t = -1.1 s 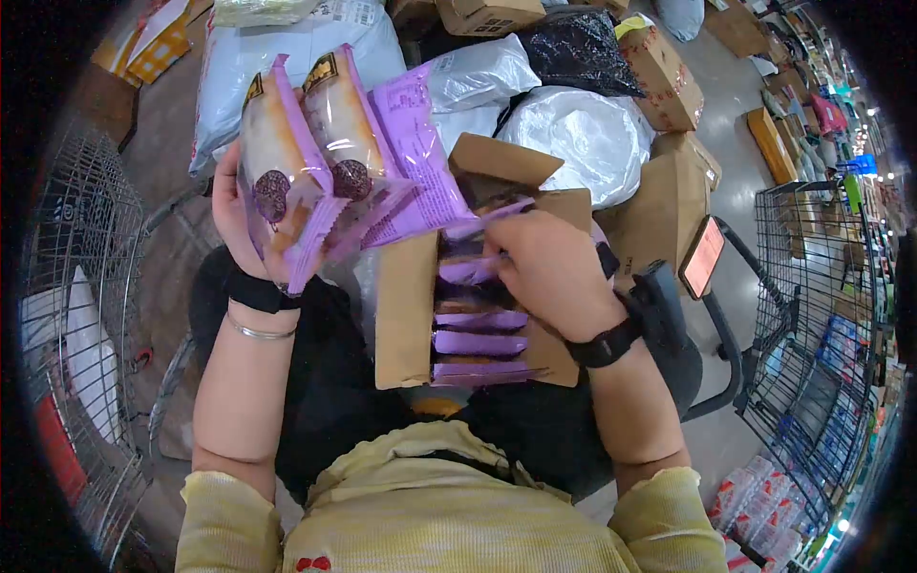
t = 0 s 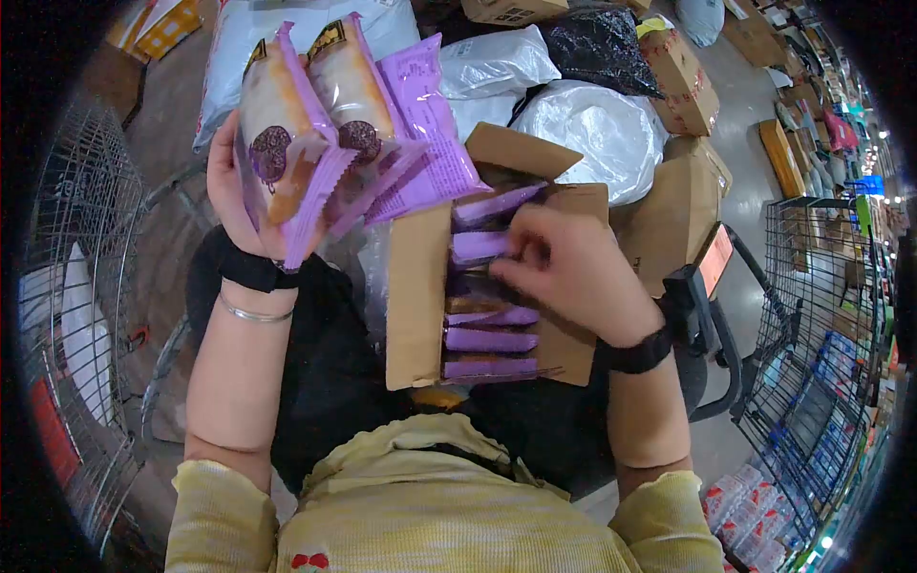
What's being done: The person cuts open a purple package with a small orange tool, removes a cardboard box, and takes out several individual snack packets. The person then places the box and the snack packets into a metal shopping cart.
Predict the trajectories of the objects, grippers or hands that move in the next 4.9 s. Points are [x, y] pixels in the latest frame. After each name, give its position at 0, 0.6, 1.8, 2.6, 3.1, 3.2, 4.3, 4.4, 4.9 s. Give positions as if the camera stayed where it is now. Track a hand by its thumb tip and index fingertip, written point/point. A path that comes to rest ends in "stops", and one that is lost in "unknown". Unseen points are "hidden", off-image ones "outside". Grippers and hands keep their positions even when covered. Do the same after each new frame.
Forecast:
open cardboard snack box: [491, 279] [497, 272] [484, 259] [500, 262] [512, 245] [512, 255] [446, 336] [441, 330] [436, 344]
purple bread snack packet: [284, 140] [292, 140] [325, 158] [316, 146] [302, 141] [290, 141] [310, 154] [315, 138] [346, 125]
purple bread snack packet: [358, 115] [359, 115] [391, 126] [389, 130] [375, 119] [359, 115] [390, 131] [388, 110] [385, 82]
purple bread snack packet: [426, 132] [426, 131] [447, 152] [446, 157] [434, 141] [430, 135] [474, 148] [462, 122] [441, 107]
purple bread snack packet: [490, 368] [490, 368] [458, 341] [473, 329] [465, 328] [445, 329] [441, 421] stops
purple bread snack packet: [487, 308] [495, 261] [498, 257] [498, 257] hidden hidden hidden hidden hidden
left hand: [237, 118]/[292, 79] [242, 119]/[288, 84] [265, 119]/[301, 98] [269, 120]/[305, 94] [253, 117]/[304, 84] [251, 123]/[294, 85] [238, 111]/[292, 67] [242, 122]/[293, 72] [263, 95]/[323, 56]
right hand: [522, 256]/[532, 238] [526, 247]/[528, 233] [492, 400]/[484, 389] [492, 350]/[488, 317] [503, 310]/[497, 292] [485, 335]/[470, 318] [396, 317]/[385, 242] [398, 326]/[401, 246] [406, 361]/[416, 306]

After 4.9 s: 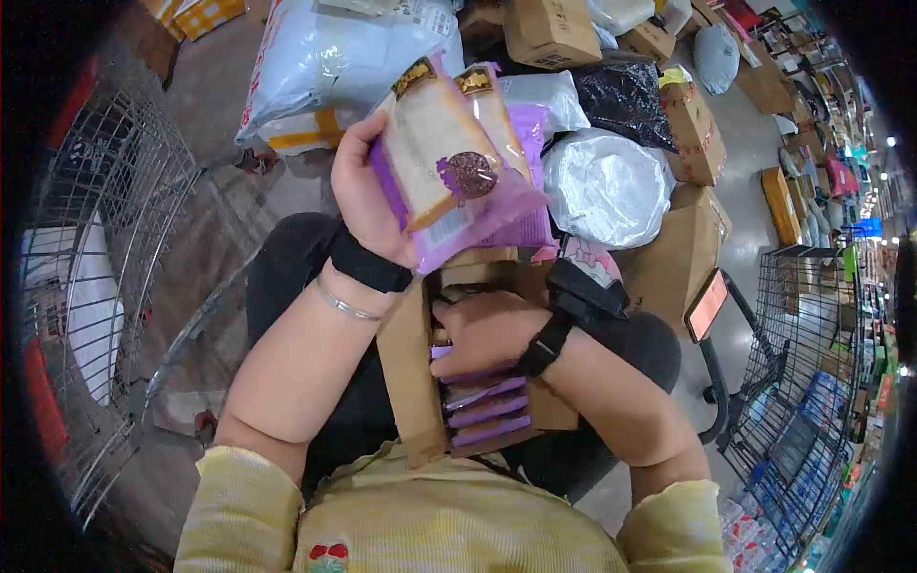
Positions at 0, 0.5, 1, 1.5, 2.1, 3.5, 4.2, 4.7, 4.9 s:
open cardboard snack box: [473, 361] [497, 362] [497, 362] [497, 362] [497, 362] [497, 362] [529, 353] [512, 360] [491, 360]
purple bread snack packet: [444, 160] [413, 185] [392, 170] [393, 163] [425, 200] [418, 234] [515, 338] [514, 334] [491, 326]
purple bread snack packet: [494, 136] [486, 171] [460, 154] [457, 146] [613, 169] [487, 393] [487, 393] [480, 404] [464, 397]
purple bread snack packet: [530, 165] [555, 201] [588, 296] [482, 302] [502, 301] [502, 301] hidden hidden hidden
left hand: [369, 112]/[431, 92] [354, 137]/[426, 99] [339, 126]/[403, 93] [350, 125]/[412, 91] [358, 122]/[461, 99] [361, 150]/[431, 139] [504, 400]/[484, 292] [476, 380]/[515, 295] [435, 358]/[454, 267]
right hand: [448, 374]/[454, 326] [517, 285]/[522, 218] [623, 312]/[611, 268] [496, 326]/[492, 284] [685, 240]/[649, 192] [550, 324]/[548, 279] [614, 297]/[606, 289] [574, 247]/[574, 242] [528, 238]/[534, 246]

